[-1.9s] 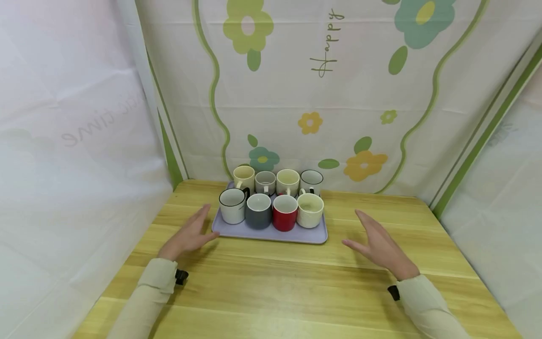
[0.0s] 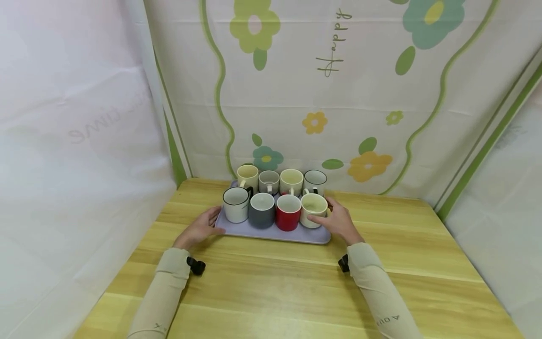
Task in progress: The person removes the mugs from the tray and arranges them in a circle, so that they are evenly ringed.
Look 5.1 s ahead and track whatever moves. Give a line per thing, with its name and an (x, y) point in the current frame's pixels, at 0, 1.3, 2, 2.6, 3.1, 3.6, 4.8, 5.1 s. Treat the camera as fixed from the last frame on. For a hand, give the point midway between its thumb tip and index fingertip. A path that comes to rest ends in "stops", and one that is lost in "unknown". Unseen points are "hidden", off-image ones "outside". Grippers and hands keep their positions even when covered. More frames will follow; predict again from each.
cream ribbed mug: (313, 210) (316, 214) (344, 216) (379, 209) stops
right hand: (315, 208) (316, 210) (347, 213) (385, 206) (385, 204) (385, 204) (391, 196) (374, 197)

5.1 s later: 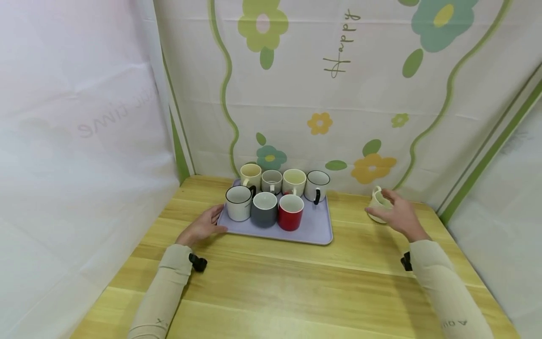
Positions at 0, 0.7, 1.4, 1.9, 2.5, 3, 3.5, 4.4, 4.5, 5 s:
red mug: (290, 213) (290, 213) (290, 213) (290, 213) (291, 213) (291, 216) (305, 218) (355, 222) (357, 223) (361, 225)
right hand: (377, 199) (329, 209) (297, 208) (291, 207) (291, 206) (291, 210) (305, 212) (357, 215) (360, 216) (364, 219)

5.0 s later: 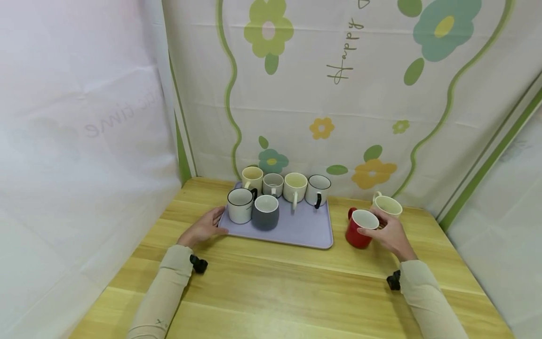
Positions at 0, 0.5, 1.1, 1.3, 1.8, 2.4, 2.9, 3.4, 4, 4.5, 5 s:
red mug: (362, 229) (365, 226) (368, 221) stops
dark gray cup: (266, 213) (266, 213) (266, 213) (266, 213) (266, 213) (266, 213) (266, 213) (266, 212) (265, 212) (271, 214) (288, 222)
right hand: (364, 223) (372, 220) (379, 221) (380, 220) (383, 214) (344, 199) (292, 203) (269, 208) (266, 207) (269, 212) (288, 219)

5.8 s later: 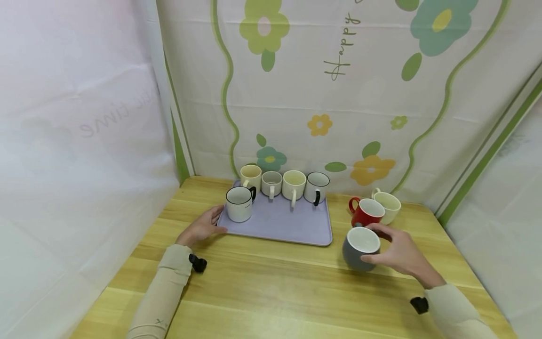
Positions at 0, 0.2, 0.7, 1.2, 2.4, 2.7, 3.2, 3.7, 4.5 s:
dark gray cup: (362, 249) (383, 253) (414, 244) (418, 231) (412, 220) stops
right hand: (364, 246) (387, 249) (421, 239) (430, 227) (426, 209) (409, 202) (342, 198) (271, 199) (241, 201)

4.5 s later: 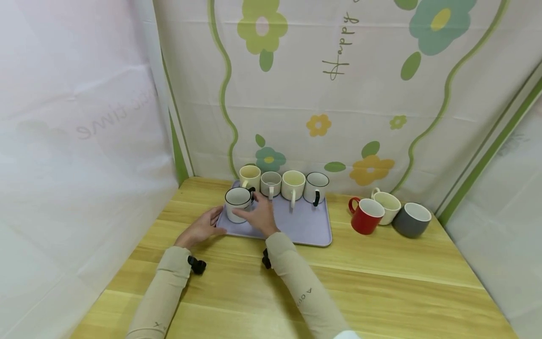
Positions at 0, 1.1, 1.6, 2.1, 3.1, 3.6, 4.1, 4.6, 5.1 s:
white mug with black rim: (238, 205) (242, 209) (265, 216) (313, 227) (452, 247) (448, 246) (441, 243) stops
right hand: (240, 202) (239, 205) (267, 211) (317, 222) (462, 246) (457, 249) (450, 243) stops

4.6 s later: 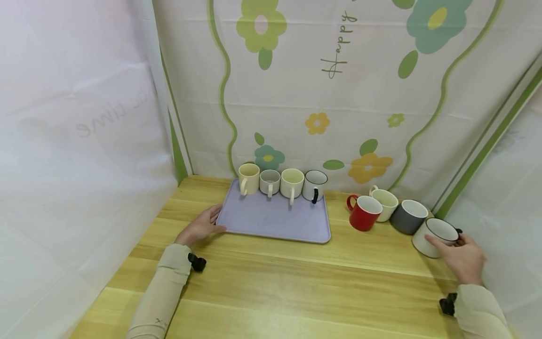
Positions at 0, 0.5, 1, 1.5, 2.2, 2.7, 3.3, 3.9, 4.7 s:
white mug with black rim: (315, 186) (315, 186) (315, 186) (315, 186) (315, 186) (314, 186) (314, 190) (331, 210) (420, 257)
right hand: (444, 239) (446, 236) (410, 210) (345, 200) (319, 190) (314, 191) (327, 197) (356, 211) (453, 263)

